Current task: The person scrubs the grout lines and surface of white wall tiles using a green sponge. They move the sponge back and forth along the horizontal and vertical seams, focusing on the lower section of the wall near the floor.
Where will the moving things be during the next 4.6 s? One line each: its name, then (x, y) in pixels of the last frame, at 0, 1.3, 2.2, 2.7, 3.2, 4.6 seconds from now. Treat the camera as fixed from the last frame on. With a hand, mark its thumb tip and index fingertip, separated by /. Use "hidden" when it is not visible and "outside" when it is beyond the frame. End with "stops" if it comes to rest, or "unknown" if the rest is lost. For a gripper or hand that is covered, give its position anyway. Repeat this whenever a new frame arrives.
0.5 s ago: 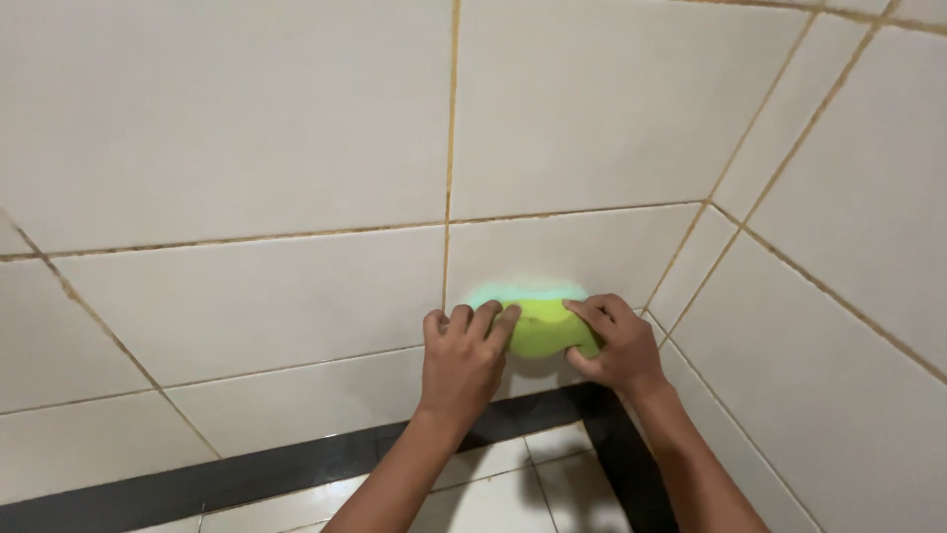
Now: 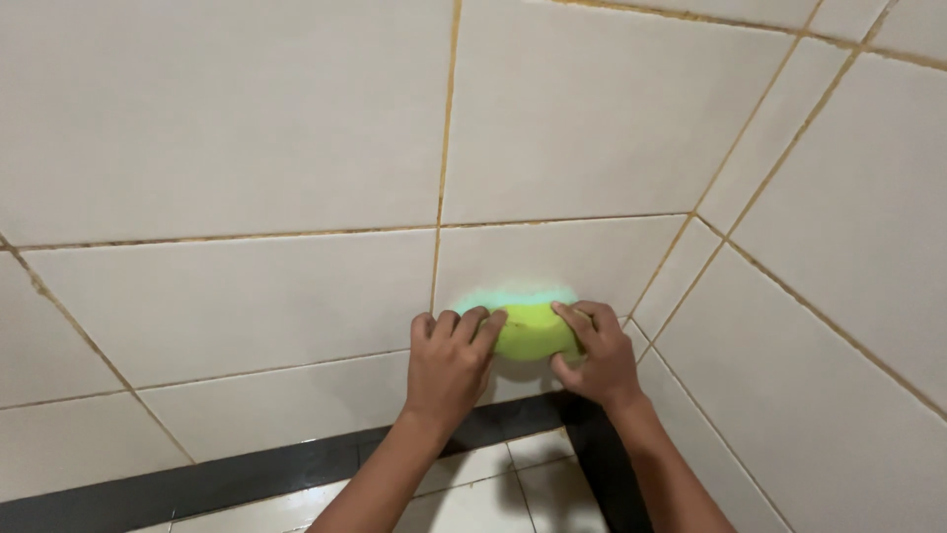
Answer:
green sponge: (524, 326) (536, 318) (570, 278) (477, 275) (421, 247) (377, 270)
left hand: (490, 351)/(499, 312) (501, 358)/(503, 309) (524, 311)/(518, 277) (437, 331)/(422, 272) (359, 285)/(371, 240) (309, 289)/(335, 237)
right hand: (560, 353)/(556, 306) (561, 335)/(560, 292) (587, 293)/(593, 257) (504, 290)/(502, 257) (425, 292)/(442, 260) (403, 292)/(415, 261)

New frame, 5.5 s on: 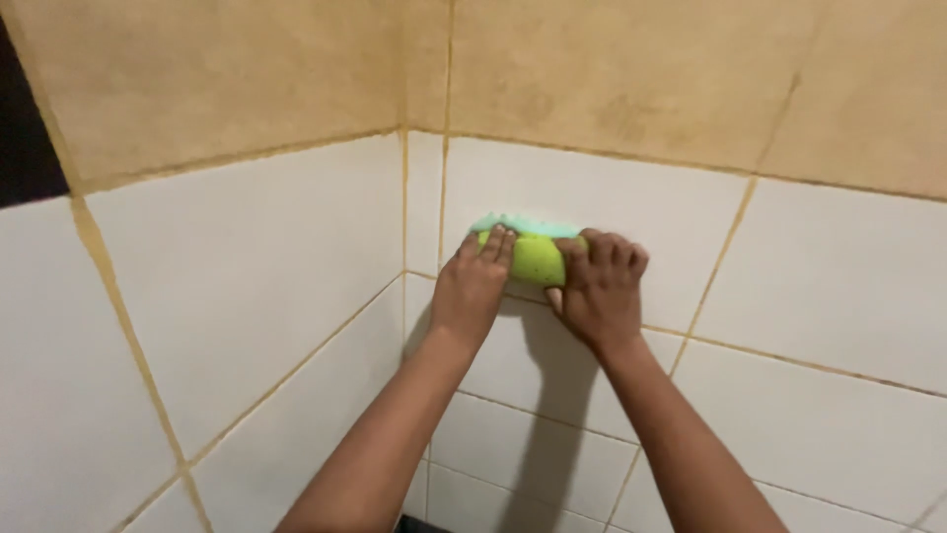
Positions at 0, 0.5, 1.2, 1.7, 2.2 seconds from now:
green sponge: (534, 252) (600, 196) (610, 208) (607, 242) (607, 259)
left hand: (490, 263)/(507, 230) (544, 216)/(566, 170) (549, 227)/(572, 197) (559, 239)/(580, 220) (561, 265)/(583, 240)
right hand: (549, 284)/(559, 242) (640, 222)/(638, 176) (646, 241)/(649, 191) (636, 275)/(647, 226) (639, 285)/(643, 246)

